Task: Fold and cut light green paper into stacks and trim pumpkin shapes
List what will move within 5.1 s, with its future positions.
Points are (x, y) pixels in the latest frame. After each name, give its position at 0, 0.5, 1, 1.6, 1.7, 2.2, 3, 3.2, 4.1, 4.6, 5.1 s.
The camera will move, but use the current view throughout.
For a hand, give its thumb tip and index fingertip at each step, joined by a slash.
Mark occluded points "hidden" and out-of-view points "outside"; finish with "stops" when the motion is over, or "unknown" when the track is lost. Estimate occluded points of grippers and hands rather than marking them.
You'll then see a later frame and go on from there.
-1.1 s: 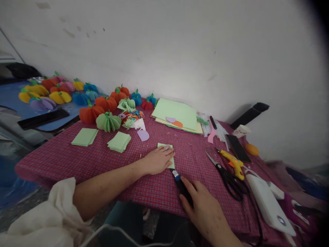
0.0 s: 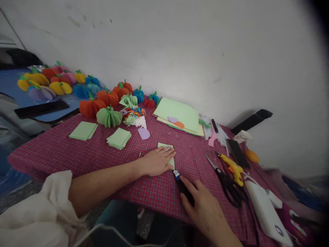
black and blue utility knife: (184, 187) (184, 184) (182, 178) (182, 175) (182, 173) (183, 173) (182, 168) (182, 169) (179, 167) stops
right hand: (185, 194)/(181, 178) (188, 190)/(183, 175) (185, 184)/(181, 170) (186, 182)/(181, 168) (184, 180)/(180, 167) (185, 179)/(182, 166) (182, 175)/(179, 163) (184, 176)/(181, 164) (183, 173)/(181, 161) (181, 170)/(179, 159) (182, 170)/(180, 159)

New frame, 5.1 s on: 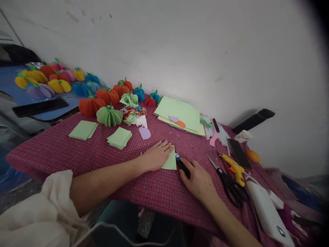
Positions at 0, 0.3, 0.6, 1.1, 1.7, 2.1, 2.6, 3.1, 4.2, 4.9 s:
black and blue utility knife: (182, 167) (182, 166) (182, 166) (183, 166) (198, 160) (197, 151) (208, 154) stops
small light green paper piece: (170, 158) (170, 159) (170, 159) (170, 159) (170, 159) (170, 160) (167, 158) (167, 158) (168, 157) (173, 150)
right hand: (184, 170)/(181, 159) (182, 168)/(180, 157) (183, 169)/(181, 158) (182, 168)/(181, 157) (197, 163)/(197, 153) (196, 151)/(197, 145) (171, 149)/(171, 144) (171, 149)/(172, 150) (171, 150)/(170, 151) (180, 144)/(178, 145)

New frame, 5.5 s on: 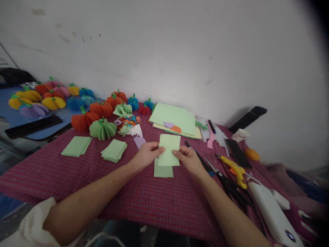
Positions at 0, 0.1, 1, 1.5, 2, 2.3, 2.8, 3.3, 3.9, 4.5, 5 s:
small light green paper piece: (169, 150) (169, 151) (172, 157) (172, 157) (171, 157) (169, 160) (167, 165) (167, 167) (166, 165) (167, 168) (172, 164)
left hand: (165, 149)/(167, 149) (166, 151)/(168, 150) (163, 152)/(169, 151) (162, 153)/(167, 155) (162, 154)/(166, 156) (160, 150)/(165, 150) (167, 154)/(166, 162) (167, 156)/(164, 163) (165, 154)/(160, 162) (167, 157)/(164, 164) (168, 157)/(163, 164)
right hand: (174, 152)/(172, 153) (175, 153)/(172, 152) (178, 153)/(175, 151) (178, 154)/(177, 154) (178, 155)/(175, 155) (180, 154)/(173, 159) (175, 158)/(169, 164) (174, 158)/(170, 164) (170, 157)/(169, 160) (169, 157)/(169, 162) (174, 154)/(173, 158)

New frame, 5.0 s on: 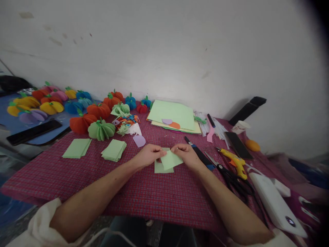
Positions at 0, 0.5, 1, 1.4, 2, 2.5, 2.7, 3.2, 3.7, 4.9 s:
small light green paper piece: (172, 160) (172, 162) (168, 164) (168, 165) (171, 163) (177, 151) (172, 152) (168, 148) (162, 154) (163, 160)
left hand: (167, 153)/(163, 160) (166, 149)/(166, 156) (167, 156)/(162, 162) (167, 156)/(161, 162) (167, 156)/(162, 163) (163, 146)/(162, 153) (167, 149)/(167, 155) (166, 150)/(165, 155) (163, 145)/(164, 148) (164, 150)/(162, 154)
right hand: (173, 150)/(172, 154) (174, 151)/(174, 155) (176, 149)/(176, 155) (171, 153)/(171, 157) (173, 151)/(174, 156) (182, 144)/(182, 147) (179, 144)/(179, 148) (172, 153)/(171, 157) (167, 158)/(167, 163) (173, 151)/(172, 156)

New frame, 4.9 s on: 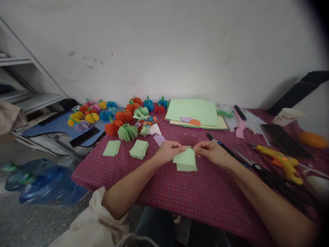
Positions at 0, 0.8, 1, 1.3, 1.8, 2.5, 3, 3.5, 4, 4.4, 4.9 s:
small light green paper piece: (185, 158) (188, 159) (191, 157) (170, 141) (138, 147) (143, 145) (141, 148) stops
small light green paper piece: (187, 167) (187, 167) (187, 167) (187, 167) (187, 167) (192, 159) (195, 148) (193, 138) (193, 139) (195, 144) (198, 143)
left hand: (185, 148)/(183, 152) (186, 151)/(183, 156) (184, 150)/(181, 156) (162, 139)/(161, 144) (134, 149)/(134, 153) (150, 150)/(144, 159) (187, 139)/(180, 149) (187, 140)/(187, 143) (184, 138)/(185, 141) (188, 141)/(188, 145) (186, 140)/(188, 143)
right hand: (194, 149)/(194, 154) (194, 151)/(193, 154) (197, 150)/(196, 153) (200, 146)/(198, 149) (193, 151)/(191, 152) (191, 170)/(190, 167) (196, 148)/(196, 150) (190, 152)/(185, 150) (199, 140)/(199, 134) (195, 144)/(192, 146) (197, 143)/(193, 144)

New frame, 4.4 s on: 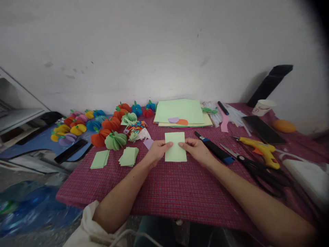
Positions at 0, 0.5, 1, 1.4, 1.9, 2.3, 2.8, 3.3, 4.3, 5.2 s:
small light green paper piece: (175, 147) (179, 145) (180, 149) (181, 148) (181, 148) (181, 151) (180, 155) (178, 153) (186, 143) (185, 141)
left hand: (173, 143)/(175, 147) (172, 142)/(175, 144) (171, 143)/(175, 141) (170, 145)/(173, 145) (168, 146)/(172, 148) (167, 148)/(172, 151) (177, 147)/(175, 151) (174, 144)/(173, 148) (175, 143)/(176, 149) (177, 146)/(178, 145)
right hand: (181, 145)/(179, 147) (182, 144)/(179, 145) (184, 144)/(180, 142) (185, 145)/(183, 144) (186, 146)/(184, 147) (187, 147)/(182, 149) (185, 150)/(179, 154) (184, 141)/(180, 145) (189, 137)/(186, 140) (182, 146)/(181, 150)

